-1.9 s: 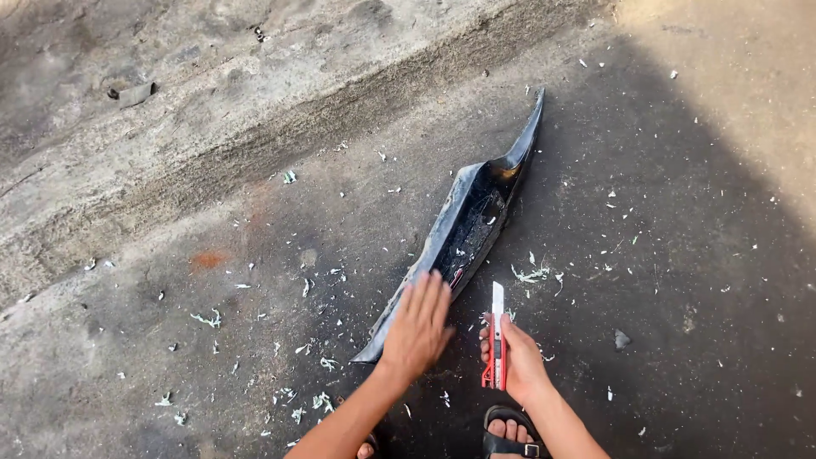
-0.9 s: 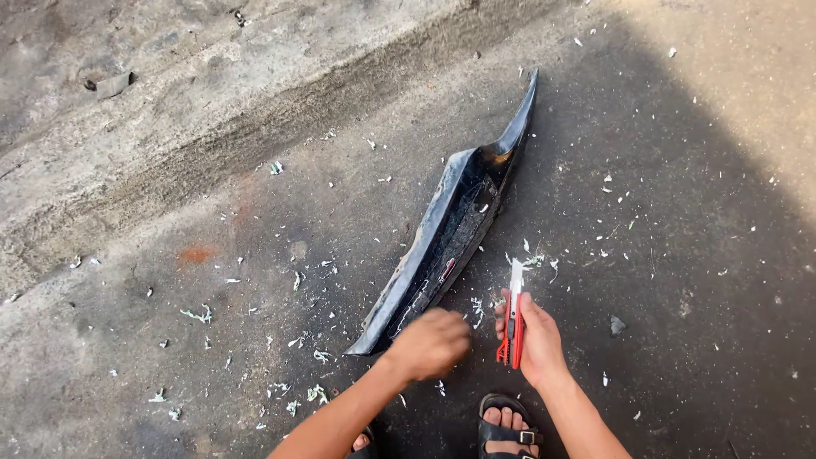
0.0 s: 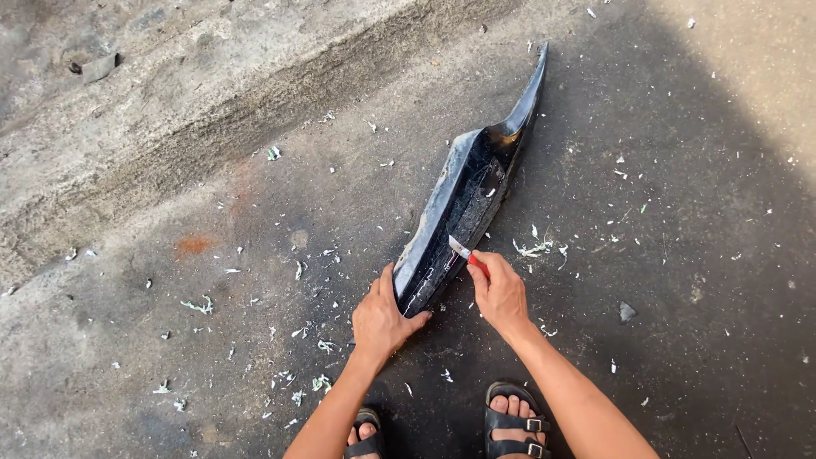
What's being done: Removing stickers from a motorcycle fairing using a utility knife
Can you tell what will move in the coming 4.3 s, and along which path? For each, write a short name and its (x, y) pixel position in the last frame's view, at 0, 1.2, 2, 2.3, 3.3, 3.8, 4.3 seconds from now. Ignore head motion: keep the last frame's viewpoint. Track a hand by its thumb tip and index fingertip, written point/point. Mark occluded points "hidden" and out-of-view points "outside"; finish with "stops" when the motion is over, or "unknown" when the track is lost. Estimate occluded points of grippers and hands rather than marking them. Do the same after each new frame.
long black motorcycle side fairing: (456, 212) (461, 215) (445, 261) stops
red utility knife: (476, 263) (522, 230) (464, 352) (462, 349) (459, 355) (464, 359) (457, 356)
left hand: (428, 316)/(390, 265) (433, 322)/(391, 273) (439, 377)/(399, 318) (438, 379)/(400, 318) (439, 381)/(401, 322) (441, 377)/(401, 321) (437, 382)/(395, 324)
right hand: (470, 267)/(473, 258) (518, 237)/(523, 228) (449, 368)/(445, 356) (446, 365)/(442, 356) (443, 369)/(438, 360) (447, 370)/(444, 359) (440, 368)/(434, 362)

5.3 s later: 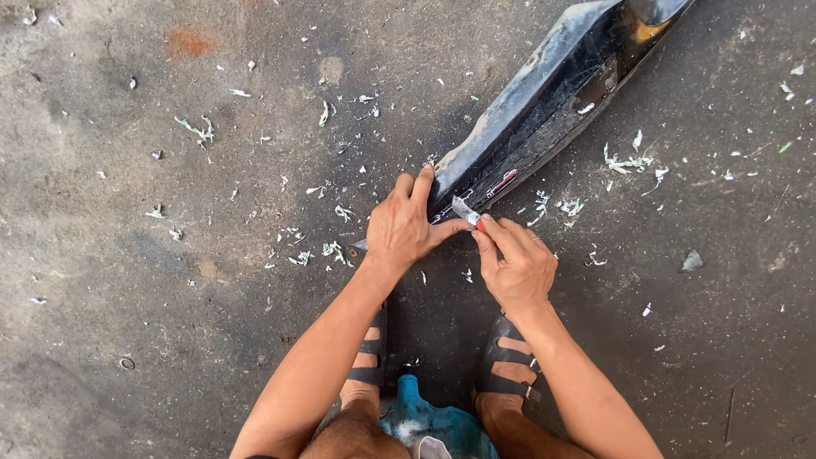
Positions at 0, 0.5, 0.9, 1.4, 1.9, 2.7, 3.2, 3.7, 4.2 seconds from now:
long black motorcycle side fairing: (538, 105) (540, 115) (540, 111) (538, 108) (538, 113) (536, 112) (534, 111) (532, 109) (557, 118)
red utility knife: (495, 235) (502, 231) (503, 221) (505, 228) (497, 231) (506, 212) (511, 211) (505, 217) (518, 224)
left hand: (470, 227)/(426, 168) (463, 244)/(449, 155) (464, 238)/(450, 157) (468, 233)/(449, 157) (475, 231)/(443, 159) (468, 229)/(454, 149) (467, 224)/(450, 150) (472, 214)/(447, 145) (479, 218)/(465, 139)
right hand: (478, 231)/(482, 220) (476, 239)/(473, 229) (476, 231)/(475, 224) (480, 232)/(479, 221) (480, 231)/(483, 218) (479, 222)/(477, 211) (481, 223)/(480, 212) (484, 221)/(485, 210) (497, 223)/(501, 206)

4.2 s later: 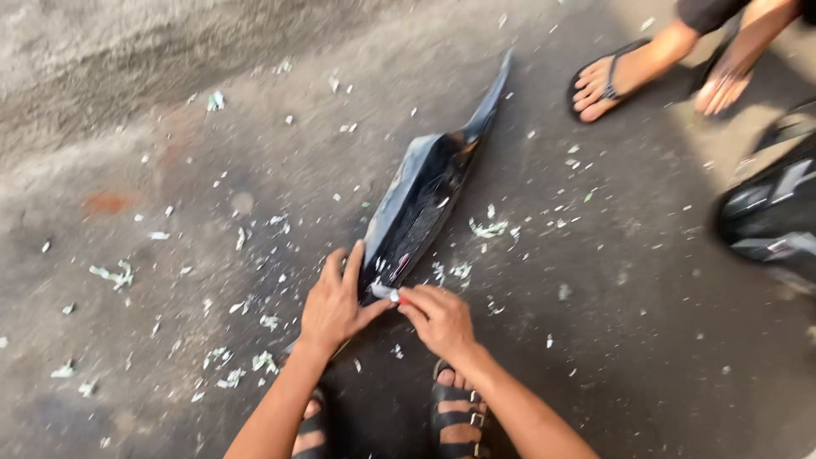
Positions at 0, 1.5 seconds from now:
long black motorcycle side fairing: (413, 214) (408, 169)
red utility knife: (416, 301) (479, 241)
glossy black motorcycle front fairing: (780, 217) outside
left hand: (387, 305)/(357, 244) outside/(17, 333)
right hand: (403, 305)/(402, 290) (747, 308)/(704, 277)

